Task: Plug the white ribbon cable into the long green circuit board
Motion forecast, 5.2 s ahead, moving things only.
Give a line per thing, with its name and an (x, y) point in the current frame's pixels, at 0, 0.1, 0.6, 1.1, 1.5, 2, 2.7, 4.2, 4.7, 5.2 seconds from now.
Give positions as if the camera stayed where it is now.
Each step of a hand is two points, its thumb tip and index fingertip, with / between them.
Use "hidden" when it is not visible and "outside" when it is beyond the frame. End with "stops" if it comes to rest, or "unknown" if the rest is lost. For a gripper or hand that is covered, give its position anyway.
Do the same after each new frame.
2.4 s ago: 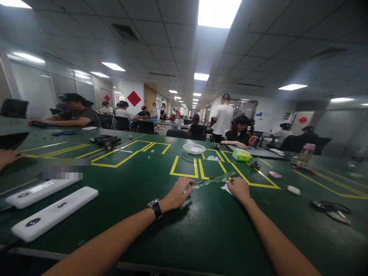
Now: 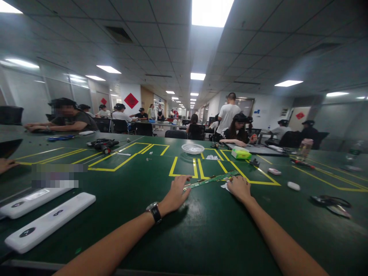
long green circuit board: (210, 180) (209, 180) (212, 178) (211, 178) (212, 179) (207, 179) (201, 184) (177, 203) (174, 210) (195, 217)
white ribbon cable with blue tip: (226, 186) (221, 188) (225, 190) (226, 189) (228, 189) (224, 189) (218, 190) (207, 211) stops
left hand: (190, 188)/(193, 179) (190, 188)/(193, 179) (191, 192)/(195, 185) (192, 196)/(196, 188) (193, 197)/(196, 189) (192, 196)/(195, 188) (193, 192)/(192, 192) (188, 190)/(189, 177) (189, 186)/(193, 179) (194, 191)/(193, 182)
right hand: (230, 182)/(231, 181) (223, 183)/(225, 182) (225, 182)/(227, 181) (225, 181)/(228, 181) (227, 181)/(230, 180) (224, 181)/(225, 180) (219, 184)/(219, 181) (201, 190)/(202, 191) (199, 190)/(202, 196) (198, 190)/(198, 194)

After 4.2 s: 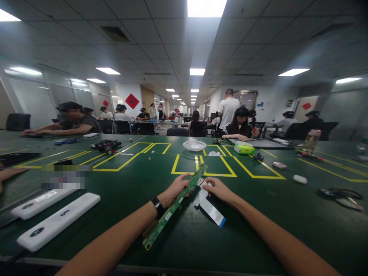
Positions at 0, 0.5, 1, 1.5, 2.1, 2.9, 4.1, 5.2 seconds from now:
long green circuit board: (179, 200) (176, 207) (197, 213) (198, 212) (184, 213) (183, 211) (178, 212) (180, 214)
white ribbon cable with blue tip: (209, 207) (211, 210) (209, 210) (209, 212) (205, 213) (204, 207) (204, 214) (212, 212)
left hand: (190, 187)/(191, 175) (191, 183)/(194, 176) (196, 187)/(195, 179) (198, 185)/(196, 185) (199, 186)/(198, 183) (196, 182)/(195, 179) (191, 177)/(190, 183) (193, 180)/(192, 189)
right hand: (203, 186)/(204, 187) (201, 187)/(204, 193) (199, 187)/(199, 191) (198, 189)/(198, 193) (197, 189)/(197, 193) (200, 184)/(198, 188) (197, 187)/(200, 194) (197, 189)/(201, 196)

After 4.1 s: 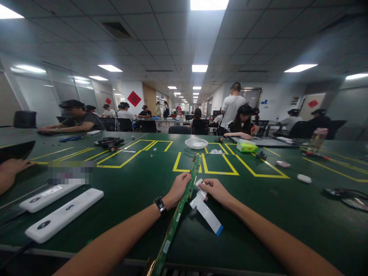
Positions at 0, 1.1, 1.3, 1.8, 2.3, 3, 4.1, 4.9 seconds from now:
long green circuit board: (180, 209) (181, 210) (182, 210) (182, 209) (197, 185) (207, 176) (210, 174) (209, 173)
white ribbon cable with blue tip: (206, 211) (214, 209) (215, 210) (215, 211) (225, 193) (220, 183) stops
left hand: (193, 174)/(192, 181) (195, 178)/(194, 187) (195, 179)/(194, 187) (196, 179)/(197, 185) (187, 172)/(188, 169) (203, 196)/(208, 189) (205, 201)/(210, 194) (194, 187)/(199, 180)
right hand: (199, 185)/(202, 191) (199, 186)/(202, 193) (199, 187)/(203, 194) (201, 187)/(204, 194) (217, 172)/(217, 178) (220, 178)/(221, 177) (225, 177)/(224, 175) (223, 177)/(221, 174)

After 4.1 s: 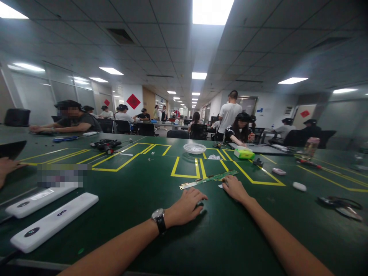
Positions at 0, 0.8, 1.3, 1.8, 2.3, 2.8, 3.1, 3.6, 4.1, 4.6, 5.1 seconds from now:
long green circuit board: (208, 179) (207, 179) (192, 197) (186, 202) (183, 204) (184, 202) (183, 204) (178, 207) stops
white ribbon cable with blue tip: (221, 186) (221, 189) (216, 192) (215, 204) (215, 207) (212, 211) (212, 211) (208, 216) stops
left hand: (204, 208)/(209, 201) (193, 192)/(198, 185) (194, 190)/(192, 188) (197, 197)/(201, 189) (192, 198)/(196, 180) (190, 193)/(194, 177) (191, 195)/(196, 183) (194, 183)/(193, 185) stops
right hand: (224, 183)/(222, 181) (221, 183)/(219, 180) (216, 186)/(214, 184) (208, 192)/(205, 188) (207, 195)/(202, 187) (204, 190)/(201, 186) (202, 190)/(201, 190) (199, 190)/(199, 193) (200, 188)/(200, 191) stops

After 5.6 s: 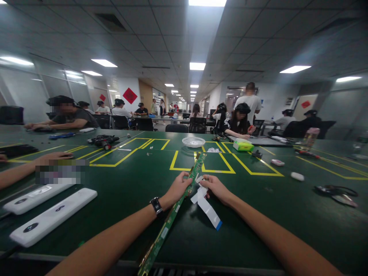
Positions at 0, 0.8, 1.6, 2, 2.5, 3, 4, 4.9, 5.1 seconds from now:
long green circuit board: (179, 202) (179, 206) (182, 204) (196, 185) (207, 175) (209, 174) (207, 174) (205, 175) (192, 190)
white ribbon cable with blue tip: (207, 208) (215, 204) (216, 204) (226, 192) (224, 187) (225, 187) (222, 184) stops
left hand: (194, 178)/(192, 178) (196, 181)/(199, 180) (196, 179)/(201, 180) (190, 176)/(192, 173) (191, 178)/(194, 174) (194, 186)/(199, 180) (193, 186)/(197, 182) (193, 189)/(195, 185) (193, 186)/(193, 187)
right hand: (199, 181)/(199, 183) (200, 181)/(202, 184) (201, 180)/(203, 184) (216, 172)/(214, 176) (220, 175)/(221, 175) (223, 174)/(222, 174) (221, 174)/(220, 174) (219, 175)/(217, 173) (218, 176)/(215, 174)

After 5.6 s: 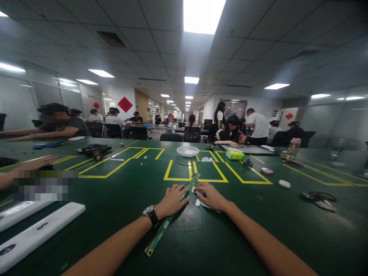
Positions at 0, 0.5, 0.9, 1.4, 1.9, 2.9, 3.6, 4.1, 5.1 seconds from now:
long green circuit board: (176, 209) (174, 208) (176, 206) (176, 207) (175, 206) (170, 218) (172, 219) (175, 215) (198, 186)
white ribbon cable with blue tip: (201, 202) (201, 204) (201, 202) (203, 213) (204, 213) (200, 221) (204, 220) (206, 218) (218, 197)
left hand: (189, 199)/(191, 190) (184, 199)/(191, 186) (184, 195)/(187, 180) (185, 197)/(184, 178) (186, 187)/(187, 186) (186, 185)/(187, 187) (189, 189)/(192, 190) (187, 187)/(192, 192) (192, 196)/(196, 190)
right hand: (198, 195)/(193, 191) (198, 196)/(193, 192) (199, 195)/(199, 191) (194, 193)/(195, 191) (192, 197)/(191, 192) (190, 192)/(191, 199) (190, 195)/(194, 202) (192, 193)/(193, 200) (213, 183)/(215, 183)

